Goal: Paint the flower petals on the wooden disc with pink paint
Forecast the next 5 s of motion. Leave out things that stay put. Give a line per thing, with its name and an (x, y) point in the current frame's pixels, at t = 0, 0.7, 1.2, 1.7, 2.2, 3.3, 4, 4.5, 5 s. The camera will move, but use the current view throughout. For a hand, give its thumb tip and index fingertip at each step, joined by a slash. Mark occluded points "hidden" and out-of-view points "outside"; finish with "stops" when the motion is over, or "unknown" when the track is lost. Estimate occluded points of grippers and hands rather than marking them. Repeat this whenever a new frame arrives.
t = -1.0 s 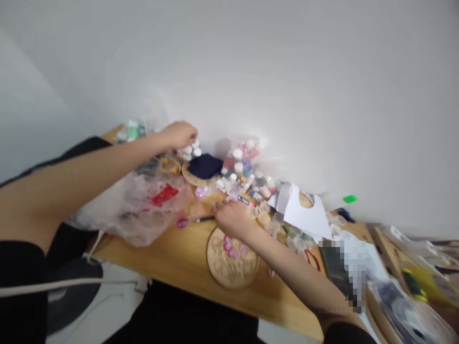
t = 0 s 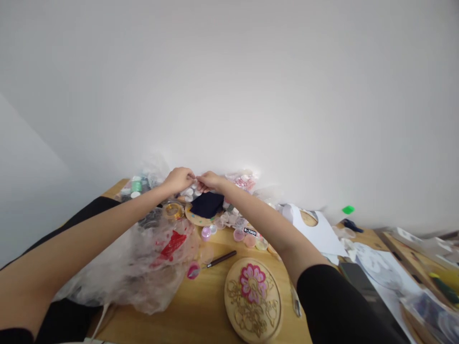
dark pink paint jar: hidden hidden hidden hidden hidden (215, 317) (210, 311) (221, 290) (218, 293)
white lid of dark pink jar: hidden hidden hidden hidden hidden (224, 300) (224, 293) (225, 289) (227, 292)
clear plastic bag of paint jars: (189, 189) (181, 186) (185, 189) (176, 189) stops
left hand: (191, 180)/(194, 180) (183, 167)/(185, 168) (175, 181)/(170, 181) (109, 182)/(109, 187) (56, 225)/(69, 231) (226, 323)/(225, 306) unknown
right hand: (188, 179)/(191, 182) (200, 179)/(199, 174) (187, 183)/(189, 176) (191, 185)/(195, 178) unknown

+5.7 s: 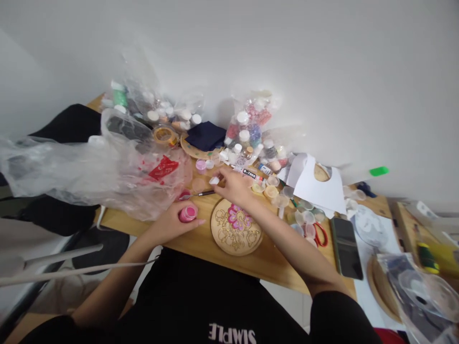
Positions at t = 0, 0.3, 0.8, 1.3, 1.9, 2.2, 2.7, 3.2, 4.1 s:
black-handled palette knife: (205, 193) (205, 193) (205, 194) (207, 194) (247, 201) (255, 198) (266, 196) (259, 198) (259, 198)
dark pink paint jar: (188, 214) (173, 210) (155, 196) (164, 197) (194, 198) (204, 198) (194, 197) (190, 200) (199, 197)
small cup of pink paint: (184, 196) (184, 196) (184, 196) (183, 195) (207, 196) (217, 195) stops
left hand: (204, 218)/(192, 220) (191, 211)/(178, 214) (176, 196)/(165, 200) (183, 201)/(174, 200) (209, 200)/(205, 197) (218, 202)/(213, 197) (209, 200)/(200, 194) (198, 203)/(194, 189) (206, 201)/(203, 188)
right hand: (215, 186)/(211, 181) (214, 184)/(208, 181) (212, 192)/(212, 194) (211, 192)/(211, 193) (245, 202)/(243, 204) (257, 202)/(253, 203) (266, 200)/(263, 198) (260, 202)/(260, 199) (259, 201)/(257, 201)

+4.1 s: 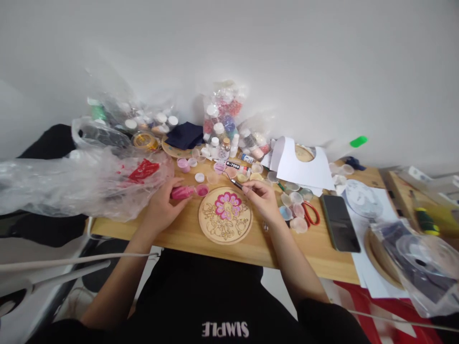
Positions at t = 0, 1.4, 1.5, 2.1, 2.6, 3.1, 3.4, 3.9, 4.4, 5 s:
dark pink paint jar: (182, 193) (189, 190) (189, 190) (190, 190) (189, 189) (186, 187) (185, 186) (186, 175) (188, 172) hidden
left hand: (189, 196)/(186, 184) (188, 193)/(195, 188) (188, 193)/(195, 188) (188, 192)/(195, 186) (189, 192)/(194, 186) (191, 191)/(193, 183) (193, 190)/(185, 182) (191, 178)/(188, 173) (192, 177)/(187, 170) (193, 178)/(200, 175)

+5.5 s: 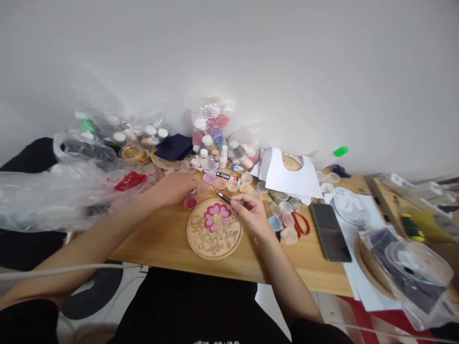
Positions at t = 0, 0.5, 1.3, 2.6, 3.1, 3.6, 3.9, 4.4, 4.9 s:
dark pink paint jar: hidden (178, 189) (174, 188) (141, 154) (147, 152) (149, 151) (155, 153) (158, 151) (153, 160)
white lid of dark pink jar: (181, 181) (171, 172) (175, 184) (139, 136) (145, 131) (146, 130) (157, 132) (158, 129) (157, 140)
left hand: (190, 187)/(192, 195) (175, 178)/(176, 169) (180, 188)/(176, 185) (141, 131)/(148, 138) (133, 124)/(152, 130) (139, 131)/(154, 129) (155, 134)/(152, 138) (151, 130)/(161, 135) (160, 124)/(167, 148)

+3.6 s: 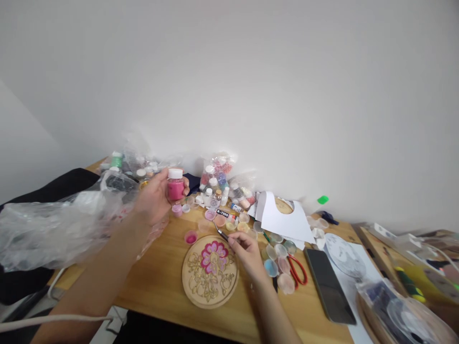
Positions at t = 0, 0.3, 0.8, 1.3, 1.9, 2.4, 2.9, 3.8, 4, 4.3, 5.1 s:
dark pink paint jar: (175, 188) (179, 191) (182, 189) (179, 195) (182, 197) (181, 193) (181, 195) (180, 206) (178, 209) (178, 212) (169, 212)
white lid of dark pink jar: (175, 173) (182, 175) (184, 173) (183, 181) (184, 182) (183, 178) (183, 181) (181, 194) (177, 198) (175, 201) (169, 203)
left hand: (168, 173)/(181, 173) (179, 176)/(178, 179) (178, 173)/(186, 178) (186, 170)/(189, 188) (188, 176)/(191, 188) (187, 166)/(191, 178) (186, 169)/(193, 177) (184, 183)/(186, 188) (184, 181)/(185, 198) (181, 186)/(181, 199) (172, 196)/(172, 203)

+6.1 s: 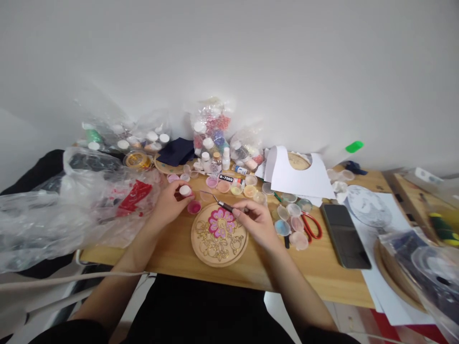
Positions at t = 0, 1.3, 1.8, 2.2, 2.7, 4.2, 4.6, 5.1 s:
light pink paint jar: (173, 179) (173, 179) (173, 179) (173, 179) (173, 179) (171, 181) (175, 137) (188, 65)
white lid of light pink jar: hidden hidden (179, 175) (152, 163) (154, 175) (168, 175) (168, 116) outside
left hand: (196, 195)/(189, 188) (181, 184)/(181, 187) (178, 176)/(178, 180) (156, 166)/(148, 154) (155, 177)/(159, 169) (172, 180)/(173, 170) (173, 136)/(165, 98) (198, 45)/(198, 34)

